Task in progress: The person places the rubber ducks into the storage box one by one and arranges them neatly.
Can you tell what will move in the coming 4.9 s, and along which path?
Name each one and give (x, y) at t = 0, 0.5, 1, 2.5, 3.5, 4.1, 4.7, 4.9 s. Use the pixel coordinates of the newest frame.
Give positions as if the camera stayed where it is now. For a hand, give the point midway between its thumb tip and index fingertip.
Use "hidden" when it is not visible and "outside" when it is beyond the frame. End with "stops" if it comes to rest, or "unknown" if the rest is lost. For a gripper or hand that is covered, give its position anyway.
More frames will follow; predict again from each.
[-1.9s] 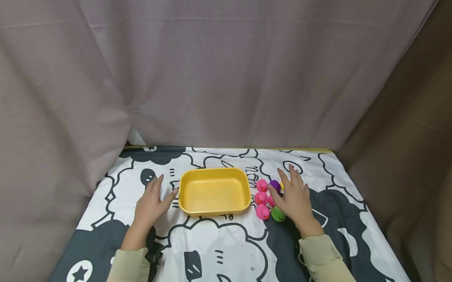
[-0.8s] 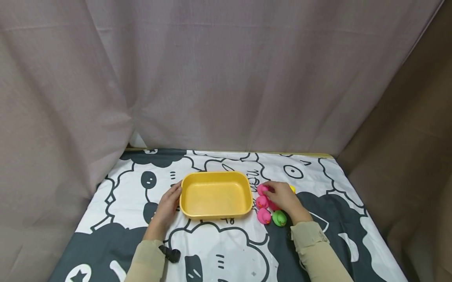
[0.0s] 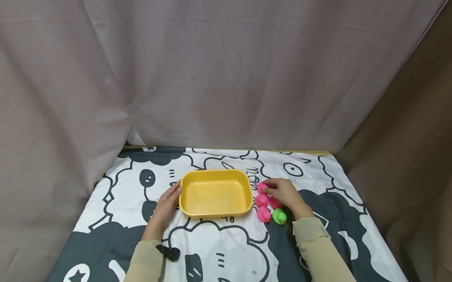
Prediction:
pink rubber duck: (262, 188) (262, 188) (262, 188) (256, 179) (236, 175) (227, 179) (216, 181) (212, 182)
right hand: (269, 186) (268, 186) (269, 186) (265, 174) (244, 171) (234, 174) (224, 177) (219, 178)

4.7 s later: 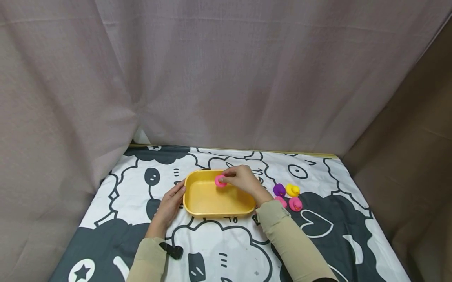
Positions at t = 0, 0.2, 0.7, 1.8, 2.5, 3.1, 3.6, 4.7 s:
pink rubber duck: (220, 181) (216, 181) (205, 186) (201, 187) stops
right hand: (228, 177) (223, 178) (212, 181) (207, 185) (207, 184) (207, 184) (208, 182) (221, 176)

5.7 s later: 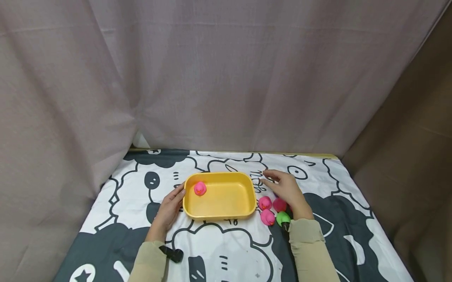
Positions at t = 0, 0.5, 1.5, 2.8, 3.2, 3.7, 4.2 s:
right hand: (269, 176) (287, 178) (288, 184) (286, 189) (286, 189) (286, 188) (285, 185)

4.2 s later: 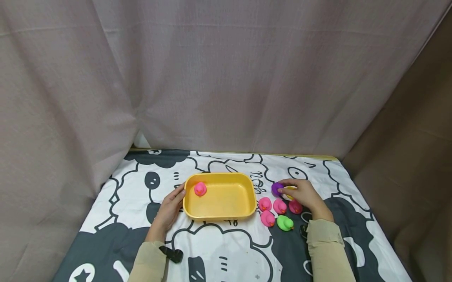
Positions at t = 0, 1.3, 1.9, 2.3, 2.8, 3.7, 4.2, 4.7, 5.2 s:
purple rubber duck: (278, 190) (274, 182) (266, 181) (257, 178) (236, 180) (215, 187) stops
right hand: (285, 186) (282, 180) (274, 178) (265, 176) (243, 177) (221, 185) stops

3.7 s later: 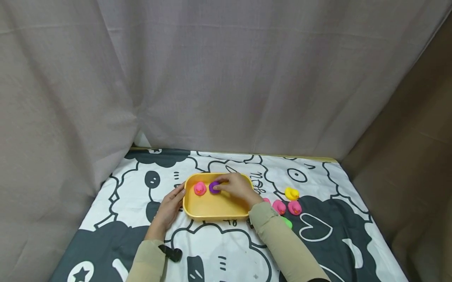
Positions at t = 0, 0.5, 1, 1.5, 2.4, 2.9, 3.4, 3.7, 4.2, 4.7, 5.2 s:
right hand: (221, 185) (221, 185) (221, 186) (221, 187) (221, 187) (220, 187) (220, 185) (220, 183) (224, 179) (240, 176) (266, 178)

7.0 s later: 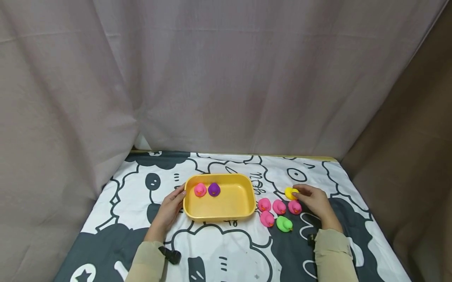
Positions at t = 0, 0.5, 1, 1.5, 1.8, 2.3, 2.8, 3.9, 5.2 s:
yellow rubber duck: (291, 193) (291, 193) (291, 193) (290, 191) (288, 188) (284, 184) (278, 180) (242, 181) (230, 190)
right hand: (299, 189) (301, 190) (301, 190) (300, 187) (299, 184) (295, 180) (287, 176) (251, 178) (236, 187)

